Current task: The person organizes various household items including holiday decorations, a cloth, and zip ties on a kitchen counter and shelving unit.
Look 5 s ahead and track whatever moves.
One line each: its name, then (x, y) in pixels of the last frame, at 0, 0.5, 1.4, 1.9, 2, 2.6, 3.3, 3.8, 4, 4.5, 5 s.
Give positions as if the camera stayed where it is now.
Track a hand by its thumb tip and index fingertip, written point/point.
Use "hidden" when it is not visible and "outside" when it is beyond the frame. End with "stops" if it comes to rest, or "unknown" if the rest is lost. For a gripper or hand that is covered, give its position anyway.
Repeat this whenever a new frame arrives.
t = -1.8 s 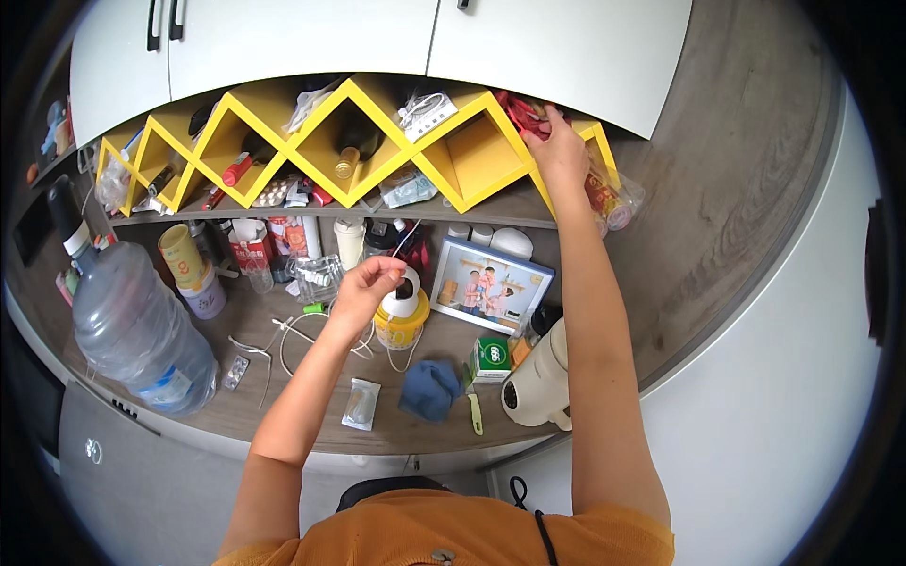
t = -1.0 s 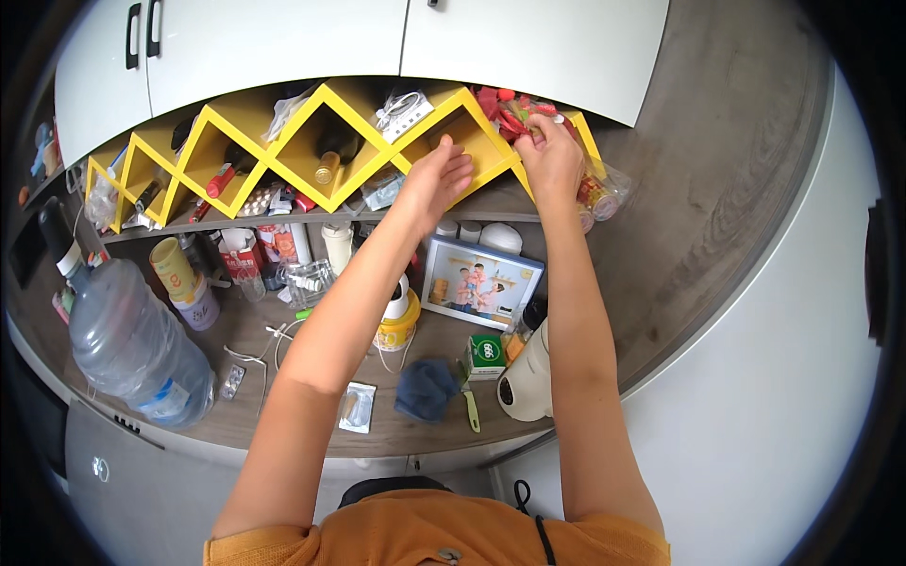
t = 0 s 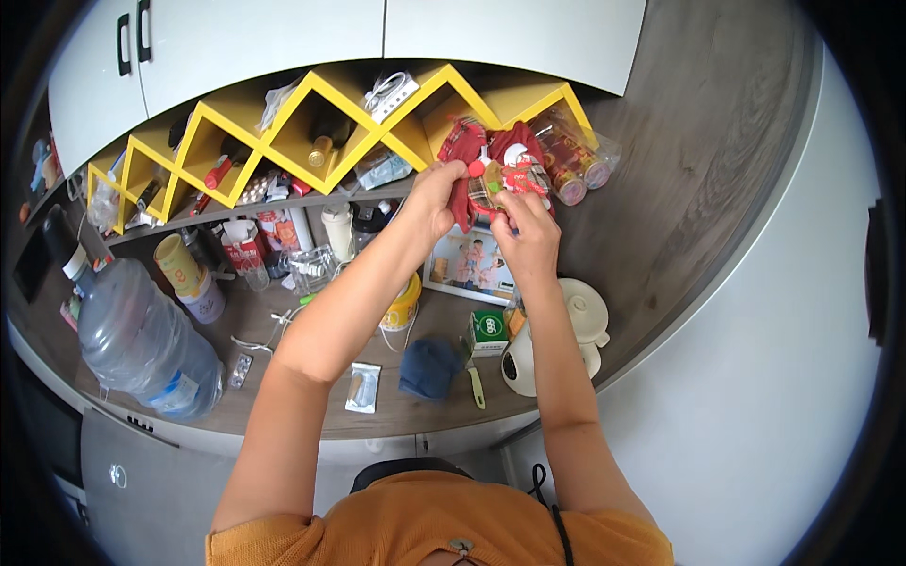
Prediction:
red Christmas gift bag: (495, 167) (391, 309) (298, 380) (317, 395) (316, 392) (310, 384) (320, 392) (314, 400) (318, 392) (319, 382) (307, 372)
left hand: (467, 169)/(470, 161) (366, 330)/(365, 307) (287, 372)/(294, 358) (304, 384)/(299, 381) (286, 380)/(283, 378) (262, 369)/(258, 355) (299, 417)/(305, 412) (292, 425)/(297, 421) (293, 420)/(292, 401) (306, 392)/(303, 362) (283, 330)/(288, 332)
right hand: (504, 217)/(502, 198) (413, 367)/(400, 360) (341, 376)/(341, 373) (318, 369)/(320, 373) (329, 362)/(330, 366) (342, 347)/(347, 351) (338, 365)/(350, 370) (339, 384)/(344, 383) (350, 369)/(353, 377) (340, 355)/(337, 360) (332, 349)/(329, 336)

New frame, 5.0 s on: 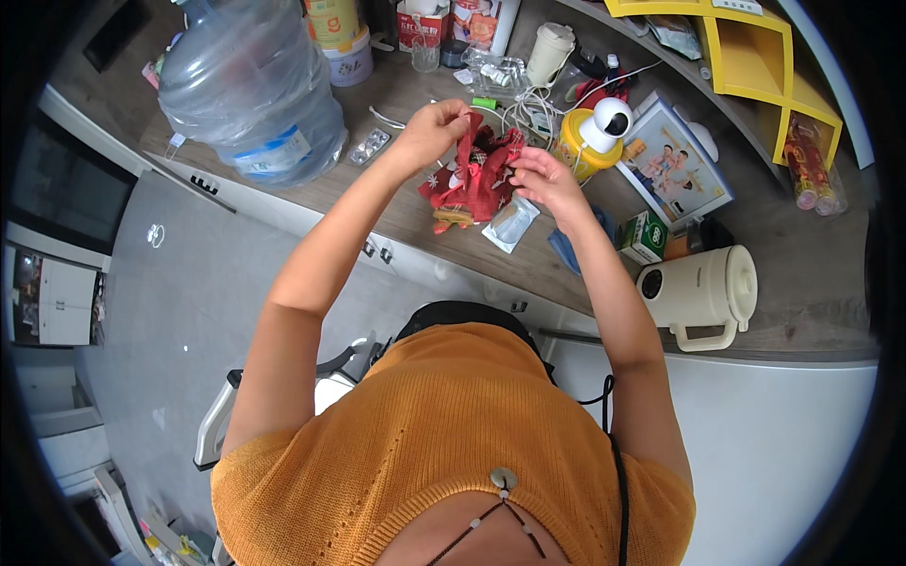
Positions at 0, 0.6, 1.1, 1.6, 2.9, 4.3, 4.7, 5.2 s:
red Christmas gift bag: (471, 180) (473, 177) (509, 194) (544, 210) (736, 141) (738, 128) (745, 133) (745, 143)
left hand: (469, 121)/(472, 126) (466, 143)/(466, 123) (501, 176)/(508, 165) (551, 177)/(551, 175) (711, 136)/(716, 137) (730, 121)/(721, 93) (728, 144)/(753, 102) (711, 132)/(738, 112)
right hand: (517, 169)/(514, 153) (492, 150)/(483, 139) (535, 101)/(524, 102) (569, 164)/(558, 163) (739, 160)/(748, 153) (757, 147)/(755, 141) (765, 145)/(758, 138) (761, 168)/(760, 156)

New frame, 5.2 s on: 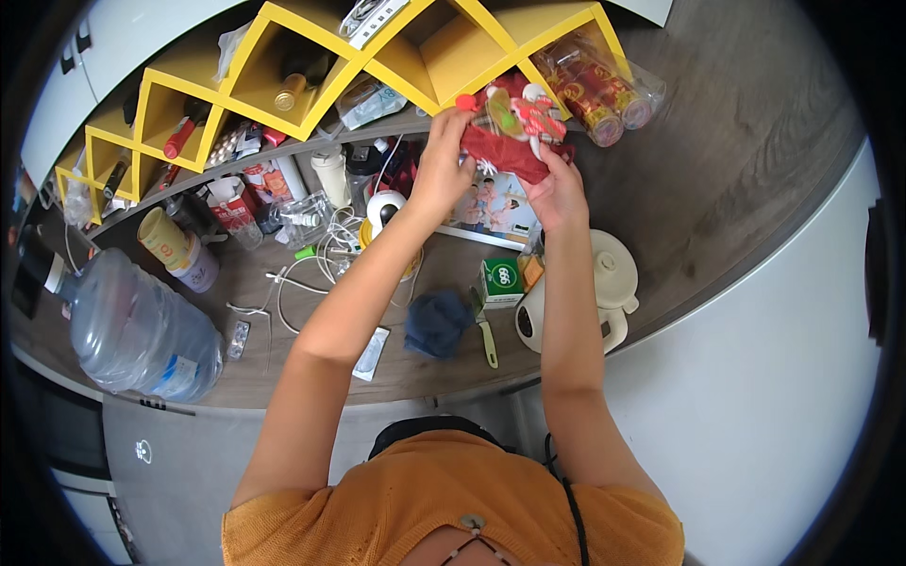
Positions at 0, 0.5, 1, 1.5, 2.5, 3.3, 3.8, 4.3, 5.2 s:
red Christmas gift bag: (510, 136) (482, 168) (492, 172) (509, 149) (513, 119) (512, 117) (512, 119) (512, 120) (463, 89)
left hand: (467, 158)/(476, 116) (472, 196)/(467, 167) (477, 200)/(482, 175) (507, 162)/(503, 157) (497, 91)/(491, 96) (495, 114)/(479, 115) (495, 115)/(471, 105) (499, 118)/(486, 93) (444, 132)/(409, 94)
right hand: (544, 145)/(542, 130) (507, 205)/(527, 166) (534, 195)/(529, 178) (545, 156)/(544, 139) (546, 98)/(546, 102) (553, 124)/(551, 118) (550, 109)/(538, 109) (547, 110)/(550, 101) (484, 96)/(514, 65)

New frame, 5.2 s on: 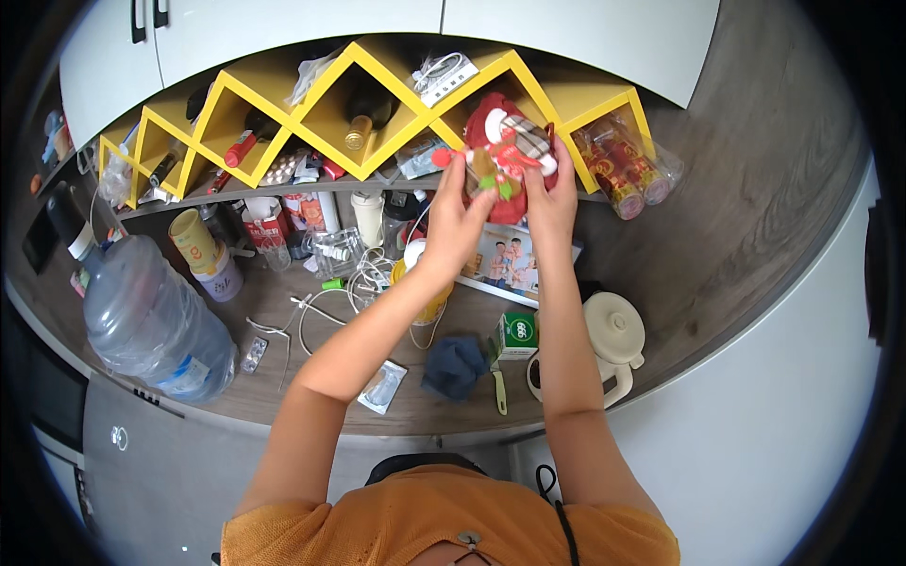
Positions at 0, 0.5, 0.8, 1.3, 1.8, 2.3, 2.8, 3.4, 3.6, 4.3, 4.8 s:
red Christmas gift bag: (503, 153) (498, 138) (490, 129) (496, 116) stops
blue cloth: (454, 366) (454, 366) (454, 366) (454, 366) (454, 366) (454, 366) (454, 366) (464, 368) (463, 362) (503, 246) (595, 112)
small knife with pale green handle: (498, 381) (498, 381) (498, 381) (498, 381) (498, 381) (498, 381) (497, 378) (496, 375) (496, 371) (566, 347) (634, 176)
left hand: (489, 193)/(461, 154) (475, 135)/(460, 122) (471, 153)/(455, 118) (465, 143)/(468, 104) (438, 163)/(457, 129) (394, 320)/(403, 302) (390, 397)/(392, 383) (445, 376)/(457, 345) (446, 369)/(453, 357) (478, 233)/(476, 219) (566, 99)/(555, 76)
right hand: (526, 165)/(554, 138) (496, 175)/(533, 111) (496, 148)/(528, 108) (479, 141)/(511, 90) (521, 172)/(505, 148) (488, 328)/(479, 309) (464, 383)/(466, 355) (497, 392)/(506, 372) (496, 394)/(506, 378) (577, 370)/(575, 351) (641, 204)/(644, 172)

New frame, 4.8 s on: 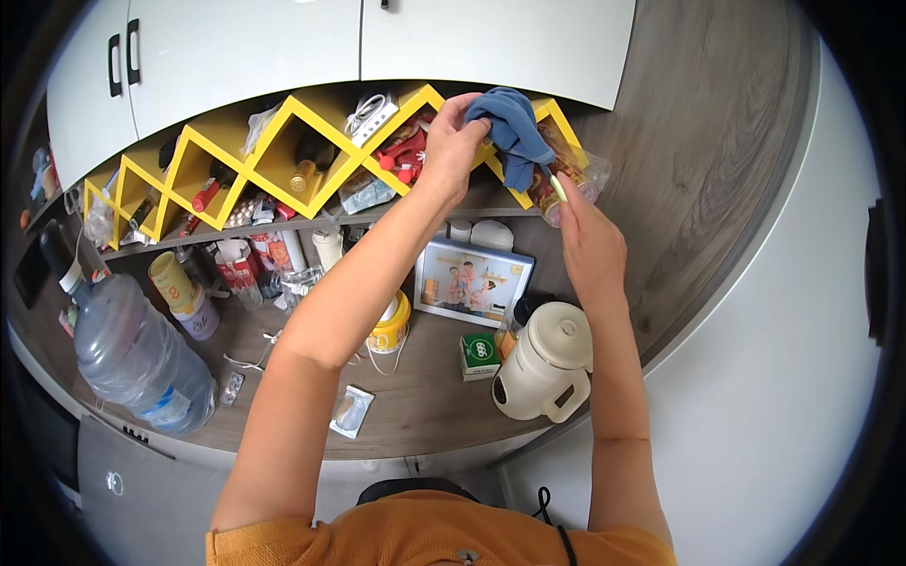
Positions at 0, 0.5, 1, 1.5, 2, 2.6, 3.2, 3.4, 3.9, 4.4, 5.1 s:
blue cloth: (511, 130) (483, 123) (482, 123) (475, 114) (469, 108) (470, 113) (478, 119) (477, 117) (476, 127) (485, 121) (478, 120)
small knife with pale green handle: (555, 184) (506, 138) (530, 131) (488, 117) (508, 138) (495, 124) (486, 114) (494, 122) (471, 106) hidden hidden
left hand: (483, 123)/(474, 103) (433, 201)/(434, 178) (340, 294)/(348, 291) (331, 333)/(338, 331) (314, 366)/(320, 363) (305, 390)/(309, 387) (304, 407)/(308, 402) (313, 404)/(317, 401) (319, 413)/(322, 409) (320, 418)/(323, 413) (325, 422)/(327, 417)
right hand: (564, 209)/(564, 178) (518, 148)/(516, 134) (552, 142)/(547, 128) (496, 120)/(501, 122) (522, 136)/(520, 140) (487, 107)/(488, 105) (491, 120)/(497, 126) (502, 127)/(503, 137) (485, 112)/(486, 112) (508, 117)/(511, 117) (525, 143)/(511, 122)

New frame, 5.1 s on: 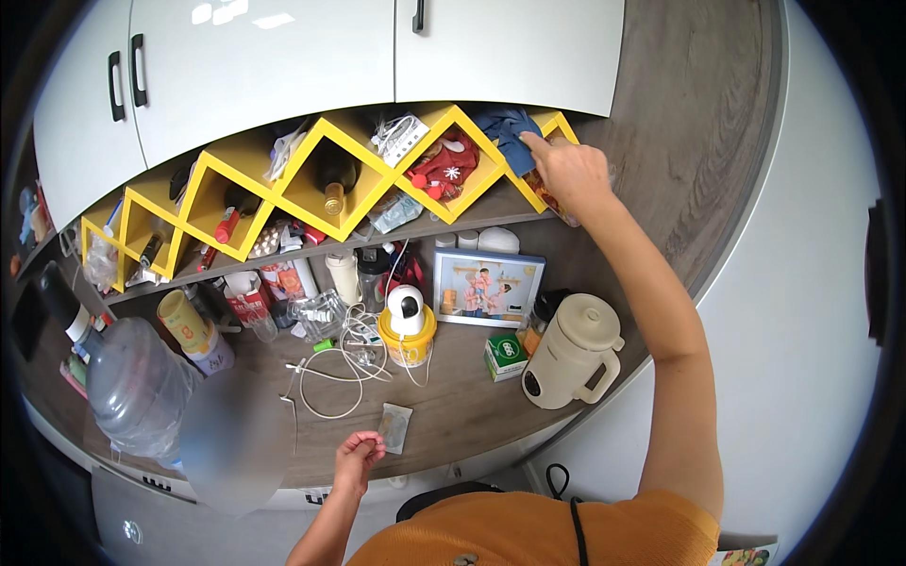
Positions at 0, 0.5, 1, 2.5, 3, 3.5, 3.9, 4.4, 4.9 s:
blue cloth: (510, 136) (510, 121) (536, 128) (512, 125) (495, 120) (488, 122) (510, 128) (491, 130) (491, 141)
right hand: (548, 154)/(533, 136) (517, 141)/(514, 133) (572, 148)/(559, 129) (537, 143)/(531, 129) (519, 136)/(518, 137) (495, 133)/(499, 132) (543, 139)/(536, 138) (499, 121)/(501, 120) (486, 126)/(491, 125)

